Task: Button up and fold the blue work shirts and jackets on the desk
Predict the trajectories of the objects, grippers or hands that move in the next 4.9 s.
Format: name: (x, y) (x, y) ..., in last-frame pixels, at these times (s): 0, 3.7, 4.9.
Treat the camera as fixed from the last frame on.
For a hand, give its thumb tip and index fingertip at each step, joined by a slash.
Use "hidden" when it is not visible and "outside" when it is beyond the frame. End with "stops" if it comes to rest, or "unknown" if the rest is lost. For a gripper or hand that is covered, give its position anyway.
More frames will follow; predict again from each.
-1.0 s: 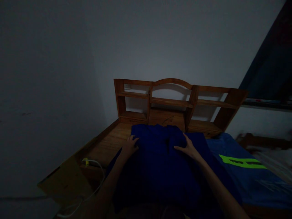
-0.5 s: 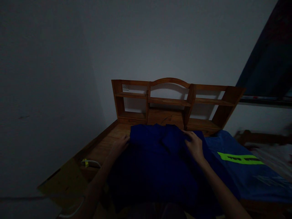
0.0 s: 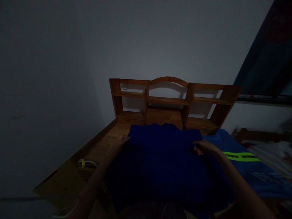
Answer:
dark blue work shirt with reflective stripe: (162, 163) (171, 148) (166, 141)
left hand: (123, 144)/(130, 138) (121, 125)/(129, 121) (123, 148)/(123, 146)

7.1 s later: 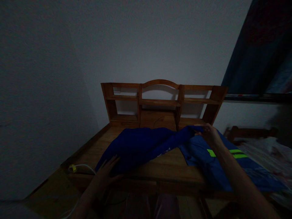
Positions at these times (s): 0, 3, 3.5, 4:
dark blue work shirt with reflective stripe: (144, 145) (137, 146) (133, 150) (137, 154)
left hand: (120, 174)/(121, 158) (154, 187)/(160, 174) unknown
right hand: (202, 126)/(198, 126) (132, 121)/(135, 116) (110, 137)/(117, 131) (144, 136)/(147, 132)

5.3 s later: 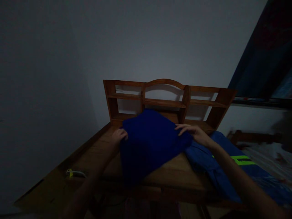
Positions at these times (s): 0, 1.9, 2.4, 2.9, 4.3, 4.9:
dark blue work shirt with reflective stripe: (151, 143) (225, 141) (235, 148) (246, 167) (231, 169) (237, 165)
left hand: (127, 140)/(129, 139) (210, 105)/(203, 104) unknown

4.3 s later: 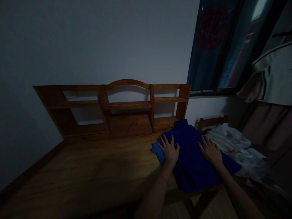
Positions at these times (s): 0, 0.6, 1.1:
right hand: (200, 144)/(203, 136) (184, 160)/(183, 148) (177, 180)/(174, 164)

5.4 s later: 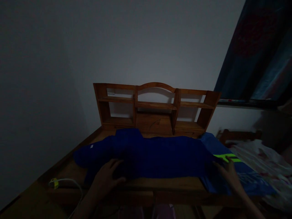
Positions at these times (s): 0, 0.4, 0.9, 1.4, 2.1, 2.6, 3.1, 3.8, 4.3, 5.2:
dark blue work shirt with reflective stripe: (153, 157) (152, 160) (152, 163) (150, 162) (152, 159) (159, 166) (167, 174) (149, 167) (142, 153) (156, 172)
left hand: (122, 174)/(122, 160) (130, 141)/(128, 140) (150, 162)/(146, 163) (110, 123)/(112, 123) (110, 128)/(112, 123) (127, 137)/(125, 126) (124, 169)/(130, 158) (128, 164)/(126, 154) (125, 159)/(125, 148) (115, 154)/(119, 148)
right hand: (215, 160)/(223, 153) (180, 159)/(184, 147) (145, 180)/(157, 156) (157, 171)/(156, 167) (171, 155)/(171, 152) unknown

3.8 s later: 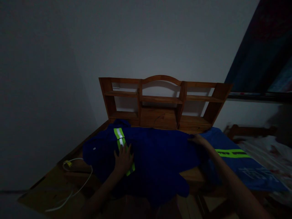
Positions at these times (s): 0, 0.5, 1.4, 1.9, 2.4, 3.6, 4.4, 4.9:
dark blue work shirt with reflective stripe: (153, 158) (147, 144) (160, 163) (161, 165) (162, 164) (163, 161) stops
left hand: (133, 154)/(132, 145) (130, 150)/(130, 140) (122, 145)/(125, 140) (115, 149)/(116, 141) (128, 146)/(132, 141) (131, 143)/(132, 141) stops
right hand: (187, 138)/(190, 138) (208, 98)/(204, 98) (151, 153)/(148, 148) (127, 152)/(130, 138) (133, 147)/(131, 143) (135, 142)/(135, 142) stops

